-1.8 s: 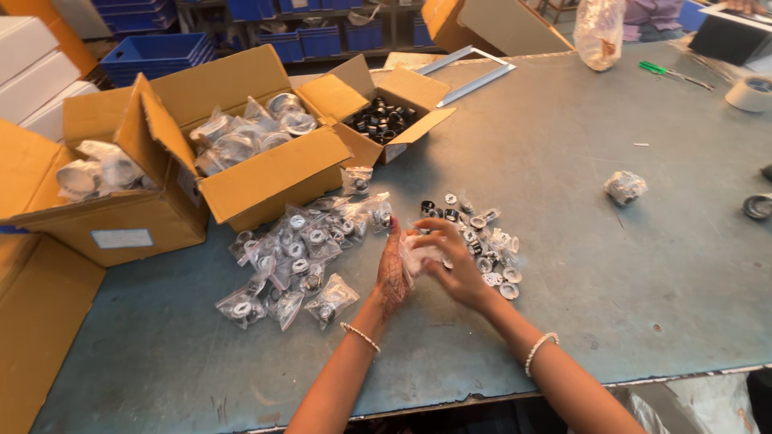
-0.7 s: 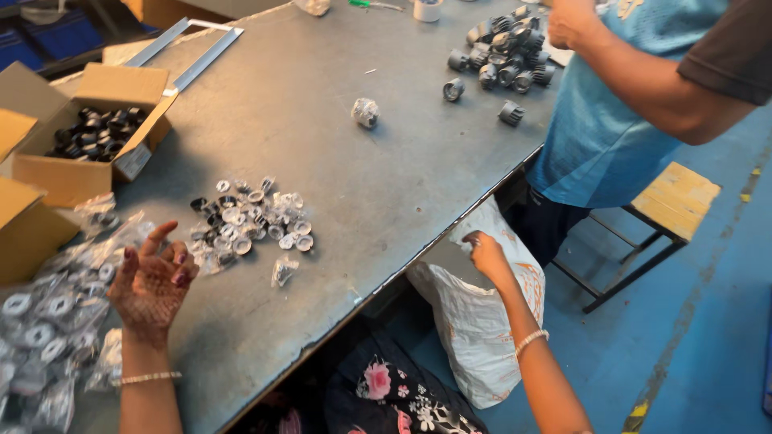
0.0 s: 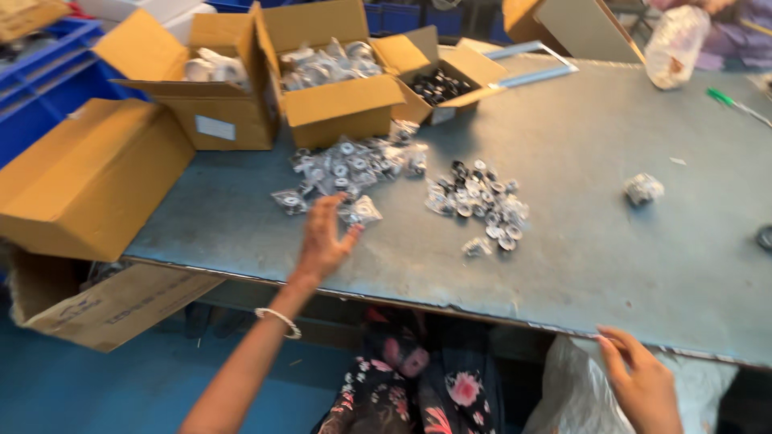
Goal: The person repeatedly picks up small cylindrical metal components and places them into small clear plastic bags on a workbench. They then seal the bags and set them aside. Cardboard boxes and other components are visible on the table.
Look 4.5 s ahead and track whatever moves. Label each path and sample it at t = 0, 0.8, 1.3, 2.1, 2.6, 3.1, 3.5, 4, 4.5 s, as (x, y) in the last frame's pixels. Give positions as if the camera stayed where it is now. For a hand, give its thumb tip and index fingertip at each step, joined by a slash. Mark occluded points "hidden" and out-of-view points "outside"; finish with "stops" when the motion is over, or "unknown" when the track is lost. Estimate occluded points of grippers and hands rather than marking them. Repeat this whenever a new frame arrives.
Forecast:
small clear zip bag: (414, 160) (414, 160) (402, 156) (396, 247) (396, 245) (396, 245) (413, 233) stops
left hand: (362, 227)/(345, 194) (376, 250)/(362, 221) (376, 250)/(359, 220) (382, 247)/(385, 241) (381, 247)/(383, 246) (387, 246)/(389, 244) (406, 245)/(404, 244) (404, 245)/(406, 243) (409, 252)/(408, 249)
right hand: (598, 342)/(603, 329) (446, 187)/(456, 172) (404, 176)/(412, 149) (403, 240)/(397, 235) (405, 234)/(403, 232) (412, 240)/(426, 222) (407, 249)/(409, 244) (409, 250)/(410, 244) (417, 246)/(412, 247)

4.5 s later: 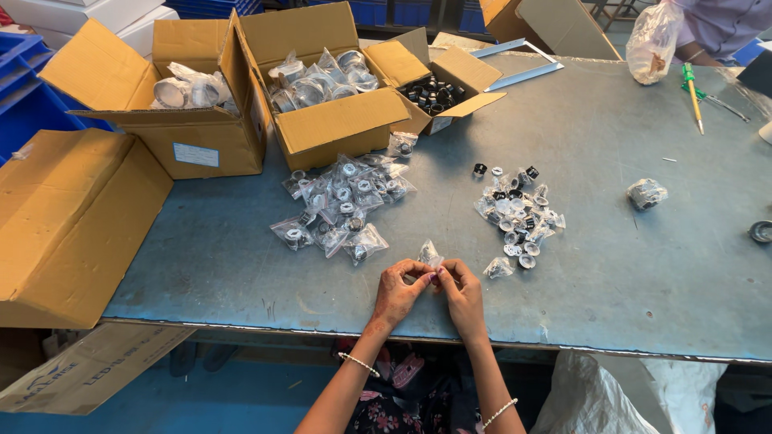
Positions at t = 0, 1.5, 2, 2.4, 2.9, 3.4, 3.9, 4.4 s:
small clear zip bag: (429, 257) (418, 258) (438, 262) (442, 269) (470, 262) (461, 268) (453, 270) (478, 264)
small plastic-wrapped part: hidden hidden hidden hidden (423, 250) (433, 236) stops
left hand: (432, 276)/(430, 272) (406, 262)/(404, 262) (425, 271)/(424, 255) (421, 270)/(419, 266) (429, 254)/(420, 247) (449, 274)/(447, 265) (452, 280)/(448, 270) (459, 233)/(449, 226)
right hand: (441, 270)/(435, 270) (455, 265)/(451, 254) (454, 265)/(454, 262) (462, 269)/(462, 273) (485, 273)/(488, 275) (474, 267)/(474, 269) (467, 269)/(466, 265) (504, 274)/(502, 273)

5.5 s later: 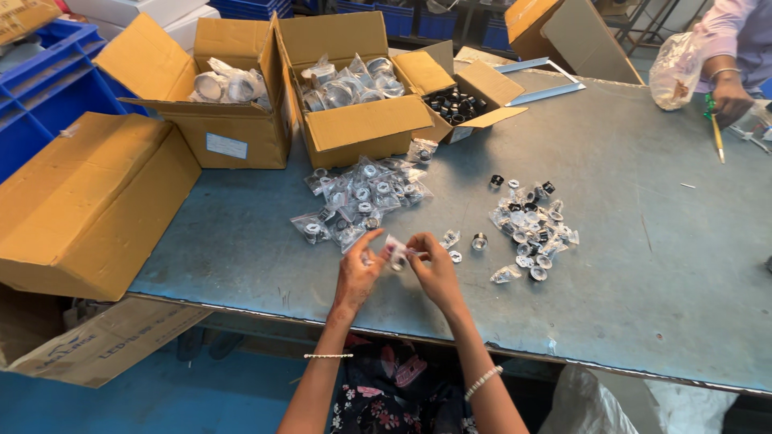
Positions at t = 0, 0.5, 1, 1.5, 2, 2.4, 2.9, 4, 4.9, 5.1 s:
small clear zip bag: (367, 257) (402, 276) (402, 283) (406, 288) hidden hidden hidden hidden hidden hidden
small clear zip bag: (396, 254) (437, 279) (428, 273) (431, 279) (439, 277) (436, 272) (431, 280) hidden (504, 236) (525, 237)
left hand: (389, 251)/(384, 239) (424, 281)/(420, 276) (430, 283)/(430, 283) (433, 291)/(428, 294) (433, 278)/(423, 276) (439, 290)/(433, 286) (430, 279)/(420, 261) (482, 226)/(483, 219) (489, 235)/(491, 227) (489, 234)/(491, 225)
right hand: (408, 254)/(410, 245) (444, 272)/(448, 256) (438, 285)/(433, 278) (443, 284)/(433, 286) (439, 280)/(437, 283) (442, 281)/(439, 291) (433, 289)/(440, 297) (522, 230)/(524, 228) (511, 236)/(513, 227) (524, 234)/(529, 232)

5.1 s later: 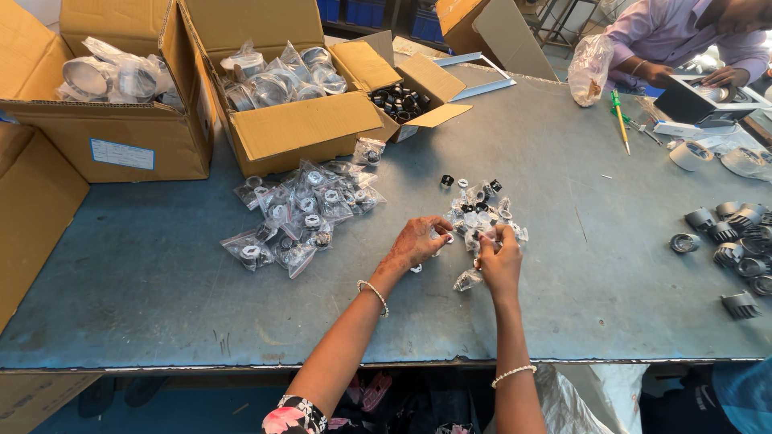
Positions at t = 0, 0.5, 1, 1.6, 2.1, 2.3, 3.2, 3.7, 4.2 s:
small clear zip bag: (482, 239) (465, 236) (442, 237) (472, 245) (472, 231) (422, 196) hidden hidden hidden
left hand: (449, 239)/(450, 229) (456, 240)/(457, 226) (452, 238)/(453, 230) (469, 246)/(461, 237) (460, 223)/(455, 212) (425, 193)/(433, 188) (434, 199)/(429, 199) (411, 198)/(403, 204) (431, 215)/(430, 209)
right hand: (482, 236)/(486, 234) (489, 238)/(476, 239) (503, 241)/(491, 243) (487, 252)/(486, 256) (487, 237)/(489, 232) (426, 216)/(428, 202) (441, 211)/(434, 210) stops

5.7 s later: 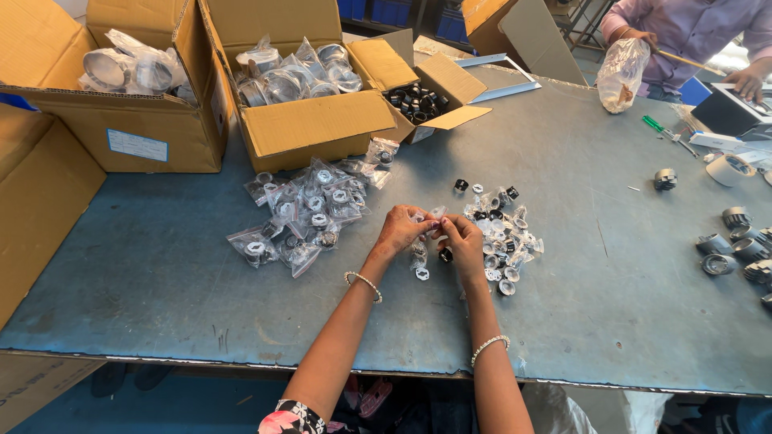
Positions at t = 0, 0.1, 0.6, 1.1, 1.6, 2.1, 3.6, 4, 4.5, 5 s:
small clear zip bag: (437, 219) (437, 218) (439, 216) (438, 221) (438, 220) (434, 219) (457, 216) (460, 214) (448, 225) (451, 225)
left hand: (437, 223)/(433, 223) (437, 222)/(432, 222) (439, 220)/(430, 220) (441, 223)/(436, 218) (438, 223)/(430, 220) (429, 218)/(421, 208) (438, 218)/(431, 220) (436, 220)/(429, 215) (446, 230)/(444, 228) (446, 227)/(440, 229)
right hand: (445, 219)/(437, 221) (445, 220)/(436, 220) (442, 220)/(436, 220) (444, 218)/(440, 221) (443, 222)/(444, 227) (438, 224)/(442, 228) (483, 214)/(474, 216) (485, 214)/(476, 214) (462, 214)/(458, 214) (462, 212)/(461, 212)

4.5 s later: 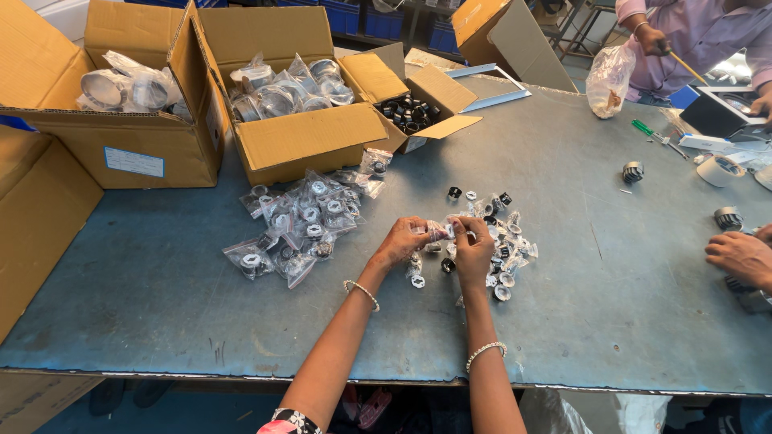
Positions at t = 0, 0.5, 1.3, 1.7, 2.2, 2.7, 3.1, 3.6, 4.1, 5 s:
small clear zip bag: (443, 230) (445, 230) (457, 220) (399, 215) hidden hidden hidden hidden hidden hidden
small clear zip bag: hidden hidden hidden hidden hidden (333, 206) (387, 269) (407, 277) (388, 279) (396, 284)
small plastic-wrapped part: (415, 264) (415, 264) (415, 264) (415, 264) (415, 264) (430, 247) (441, 235) stops
left hand: (440, 236)/(438, 233) (440, 232)/(435, 235) (437, 223)/(430, 216) (390, 192)/(395, 196) (360, 203)/(327, 195) (340, 210)/(339, 206) (362, 254)/(366, 254) (414, 302)/(414, 290) (400, 291)/(397, 288) (411, 304)/(408, 301)
right hand: (455, 219)/(452, 219) (456, 218)/(455, 217) (476, 218)/(475, 217) (430, 230)/(426, 222) (418, 301)/(417, 293) (400, 283)/(411, 254) (419, 285)/(415, 274) (427, 293)/(413, 282) (418, 299)/(404, 284) (416, 303)/(409, 294)

